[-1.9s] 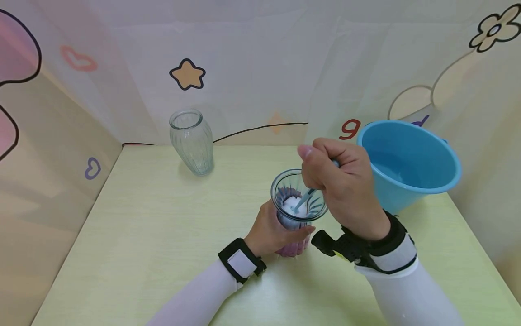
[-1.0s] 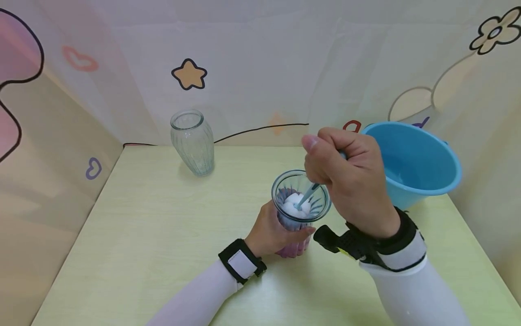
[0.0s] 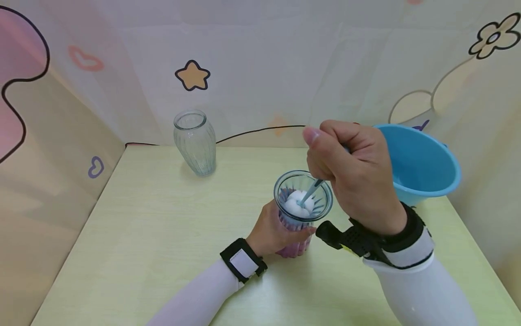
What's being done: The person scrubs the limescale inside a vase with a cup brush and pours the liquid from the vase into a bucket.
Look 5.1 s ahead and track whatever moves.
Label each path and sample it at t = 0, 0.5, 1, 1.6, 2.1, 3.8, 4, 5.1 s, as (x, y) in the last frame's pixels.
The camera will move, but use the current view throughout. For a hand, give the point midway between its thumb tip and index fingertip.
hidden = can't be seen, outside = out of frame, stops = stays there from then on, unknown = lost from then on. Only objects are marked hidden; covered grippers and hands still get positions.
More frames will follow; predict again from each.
sponge cup brush with blue handle: (315, 187) (316, 186) (319, 185) (327, 181) (340, 177) hidden (392, 176) (349, 181)
right hand: (323, 153) (324, 152) (332, 151) (345, 148) (385, 151) unknown

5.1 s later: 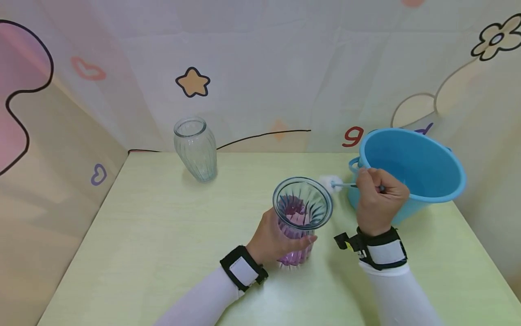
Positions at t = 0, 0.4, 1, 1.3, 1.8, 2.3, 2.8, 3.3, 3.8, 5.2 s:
sponge cup brush with blue handle: (350, 186) (342, 181) (335, 183) (334, 186) (337, 191) (340, 197) (339, 206) (341, 214) stops
right hand: (364, 181) (355, 181) (347, 186) (343, 191) (347, 201) (355, 207) (354, 223) (354, 231) (350, 231) (292, 231)

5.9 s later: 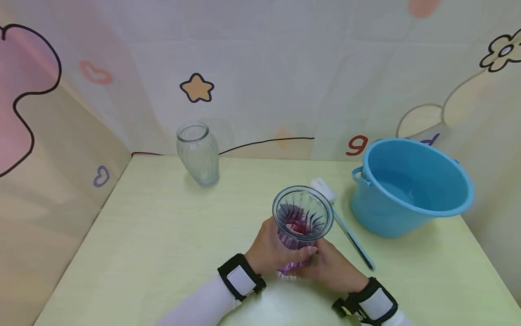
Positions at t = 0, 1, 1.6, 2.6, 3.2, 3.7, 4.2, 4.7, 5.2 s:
pink and blue glass vase: (298, 233) (297, 234) (304, 231) (333, 210) (348, 207) (356, 196) (368, 181) stops
left hand: (310, 227) (309, 228) (311, 223) (311, 229) (318, 224) (323, 218) (332, 201) (341, 192) (348, 188)
right hand: (293, 240) (292, 240) (292, 239) (316, 221) (328, 211) unknown

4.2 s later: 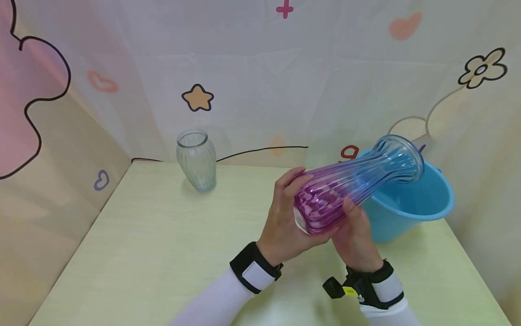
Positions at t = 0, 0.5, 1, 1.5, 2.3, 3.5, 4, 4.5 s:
pink and blue glass vase: (355, 185) (357, 183) (356, 183) (362, 181) (364, 180) (351, 183) (329, 186) (303, 193)
left hand: (322, 203) (331, 194) (336, 190) (344, 184) (347, 181) (319, 193) (298, 202) (282, 214)
right hand: (338, 184) (347, 179) (351, 179) (359, 177) (360, 178) (337, 180) (316, 189) (293, 202)

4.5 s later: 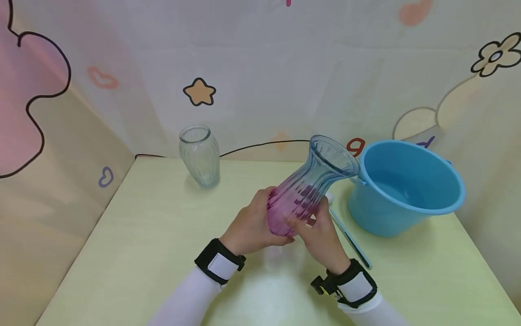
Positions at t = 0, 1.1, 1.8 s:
pink and blue glass vase: (308, 188) (252, 203) hidden
left hand: (287, 210) (259, 212) unknown
right hand: (298, 198) (257, 207) unknown

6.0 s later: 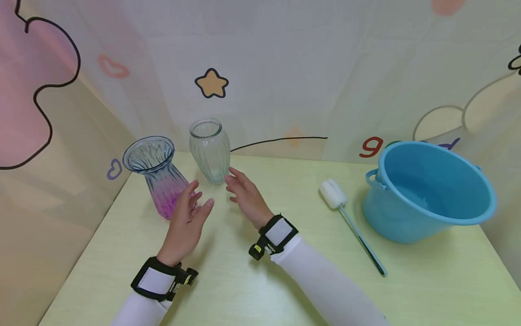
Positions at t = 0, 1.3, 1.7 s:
left hand: (213, 189) (199, 151) unknown
right hand: (233, 171) (237, 143) unknown

